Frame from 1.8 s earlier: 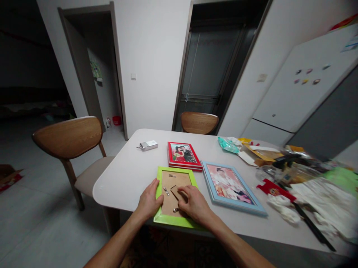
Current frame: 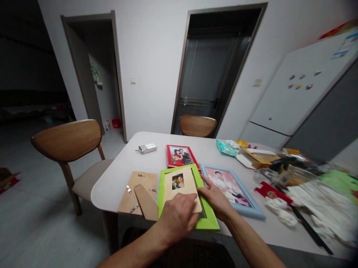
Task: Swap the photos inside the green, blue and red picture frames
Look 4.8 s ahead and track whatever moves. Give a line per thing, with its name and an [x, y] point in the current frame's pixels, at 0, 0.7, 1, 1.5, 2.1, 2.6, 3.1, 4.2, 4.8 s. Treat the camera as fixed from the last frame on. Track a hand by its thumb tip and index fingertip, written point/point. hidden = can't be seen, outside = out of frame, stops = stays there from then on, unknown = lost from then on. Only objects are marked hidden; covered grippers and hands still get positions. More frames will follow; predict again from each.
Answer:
brown backing board with stand: [139, 194] [139, 194] [139, 194] [139, 194] [139, 194] [139, 194] [139, 194] [154, 189] [182, 194]
photo of woman in yellow dress: [182, 189] [160, 193] [160, 193] [161, 191] [170, 183] [186, 199] [182, 195] [184, 192] hidden
left hand: [197, 214]/[199, 195] [143, 202]/[145, 187] [144, 201]/[144, 188] [157, 212]/[155, 191] [165, 188]/[168, 182] [168, 208]/[167, 190] [173, 217]/[172, 199] [151, 206]/[150, 187] [180, 224]/[179, 203]
right hand: [196, 188]/[197, 175] [198, 197]/[196, 193] [194, 196]/[192, 188] [170, 191]/[165, 185] [181, 185]/[178, 182] [196, 191]/[189, 180] [191, 187]/[190, 186] [167, 209]/[159, 191] [192, 213]/[185, 201]

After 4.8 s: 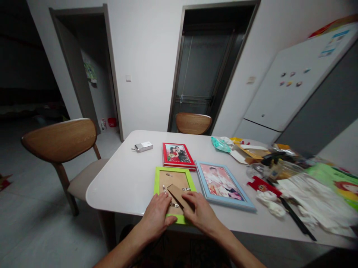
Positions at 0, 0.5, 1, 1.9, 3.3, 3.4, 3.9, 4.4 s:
left hand: [175, 220]/[174, 199] [172, 225]/[171, 212] [170, 224]/[168, 213] [170, 227]/[166, 216] [168, 228]/[165, 215] [168, 227]/[165, 216] [169, 227]/[165, 217] [177, 237]/[178, 211]
right hand: [187, 209]/[179, 197] [178, 209]/[171, 206] [175, 223]/[170, 214] [189, 190]/[186, 193] [162, 192]/[163, 198] [162, 193]/[163, 199] [168, 173]/[170, 175] [175, 171]/[174, 173]

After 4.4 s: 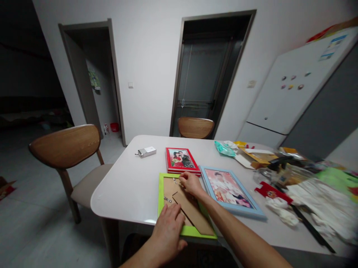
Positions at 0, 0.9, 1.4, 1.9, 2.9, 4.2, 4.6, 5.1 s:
green picture frame: [183, 203] [206, 185] [230, 187] [231, 187] [229, 189] stops
photo of woman in yellow dress: hidden [210, 184] [230, 185] [233, 186] [229, 188] stops
red picture frame: [181, 159] [181, 159] [181, 159] [183, 158] [177, 173] [176, 201] stops
brown backing board with stand: hidden hidden hidden hidden [192, 196] [175, 200] stops
photo of couple in red dress and dark suit: [181, 159] [181, 159] [181, 159] [183, 156] [175, 171] hidden hidden hidden
left hand: [184, 247]/[185, 219] [210, 196]/[193, 175] [218, 203]/[217, 193] [184, 180]/[184, 166] [184, 191]/[181, 177] [159, 208]/[156, 189] stops
right hand: [180, 177]/[179, 179] [215, 189]/[211, 181] [245, 183]/[245, 178] [204, 174]/[202, 170] [192, 171]/[190, 167] [185, 215]/[180, 211] [187, 194]/[186, 196] [176, 191]/[174, 190]

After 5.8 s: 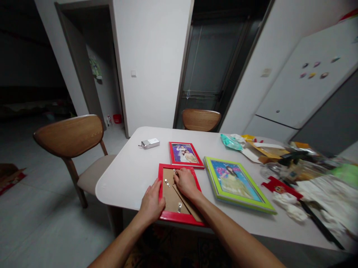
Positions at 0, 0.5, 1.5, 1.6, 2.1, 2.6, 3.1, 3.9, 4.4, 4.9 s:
red picture frame: [181, 193] [182, 194] [186, 196] [186, 198] [186, 197] [184, 195] [190, 192] [185, 194] stops
brown backing board with stand: [179, 192] [182, 193] [188, 195] [188, 192] [154, 187] [144, 189] [140, 188] stops
photo of couple in red dress and dark suit: hidden hidden hidden hidden [183, 192] [183, 192] [186, 183] [162, 188] [162, 188] [162, 171]
left hand: [161, 197]/[161, 180] [162, 196]/[162, 180] [167, 196]/[163, 181] [169, 195]/[165, 182] [142, 179]/[142, 182] [134, 183]/[130, 172] [200, 211]/[200, 189] [144, 198]/[142, 183] [156, 204]/[159, 186] [161, 194]/[167, 176]
right hand: [174, 174]/[175, 175] [178, 177]/[175, 171] [188, 198]/[184, 186] [189, 196]/[185, 185] [191, 189]/[190, 180] [201, 191]/[199, 178] [201, 181]/[202, 167] [201, 190]/[199, 188] [179, 186]/[177, 179] [171, 172]/[167, 170]

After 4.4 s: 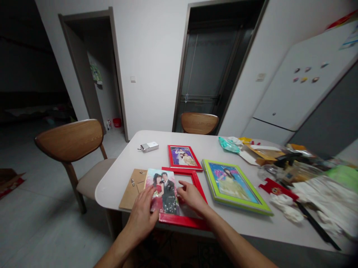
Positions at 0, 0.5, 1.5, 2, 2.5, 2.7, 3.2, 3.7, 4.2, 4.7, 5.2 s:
brown backing board with stand: [135, 188] [135, 188] [135, 188] [135, 188] [137, 189] [134, 187] [179, 194] [184, 194] [185, 194] [187, 194] [182, 195]
photo of couple in red dress and dark suit: [161, 191] [160, 174] [184, 192] [181, 194] [183, 194] [183, 194] hidden hidden hidden hidden hidden
left hand: [155, 207]/[157, 188] [159, 196]/[165, 179] [173, 215]/[173, 194] [169, 211]/[170, 193] [129, 212]/[130, 196] [132, 208]/[132, 193] [177, 216]/[175, 198] [180, 225]/[176, 204] [178, 226]/[173, 215] [176, 228]/[172, 215] [175, 229]/[171, 216]
right hand: [177, 188]/[175, 181] [169, 174]/[165, 173] [195, 182]/[189, 175] [193, 187]/[192, 179] [141, 212]/[145, 198] [145, 205]/[143, 189] [197, 210]/[189, 197] [192, 208]/[186, 199] [187, 220]/[181, 218] [190, 190]/[191, 190] [182, 190]/[178, 189]

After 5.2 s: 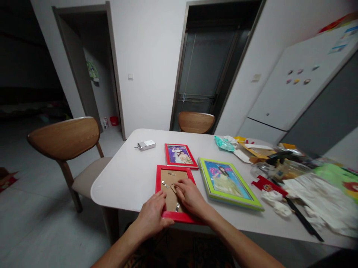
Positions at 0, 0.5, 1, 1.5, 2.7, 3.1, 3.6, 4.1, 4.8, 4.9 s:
red picture frame: [177, 192] [177, 193] [177, 194] [178, 194] [187, 174] [239, 172] [240, 176] [250, 177] [235, 172] [235, 172]
photo of couple in red dress and dark suit: hidden hidden hidden hidden [189, 173] [238, 170] [240, 174] [249, 175] [235, 170] [235, 170]
red frame with purple wedding photo: [180, 155] [180, 155] [180, 155] [180, 155] [180, 155] [180, 155] [180, 155] [187, 154] [177, 184] [176, 183]
left hand: [170, 226]/[167, 213] [170, 226]/[169, 211] [170, 227]/[167, 209] [179, 227]/[181, 209] [171, 168]/[166, 158] [223, 183]/[211, 168] [227, 192]/[220, 176] [192, 171]/[185, 161] [183, 214]/[190, 206] [184, 210]/[192, 202]
right hand: [178, 187]/[174, 187] [166, 191]/[164, 191] [172, 170]/[173, 172] [183, 173]/[179, 172] [186, 187]/[176, 187] [248, 175]/[247, 179] [250, 178]/[251, 179] [217, 197]/[218, 180] [210, 193]/[207, 178] [206, 192]/[201, 178]

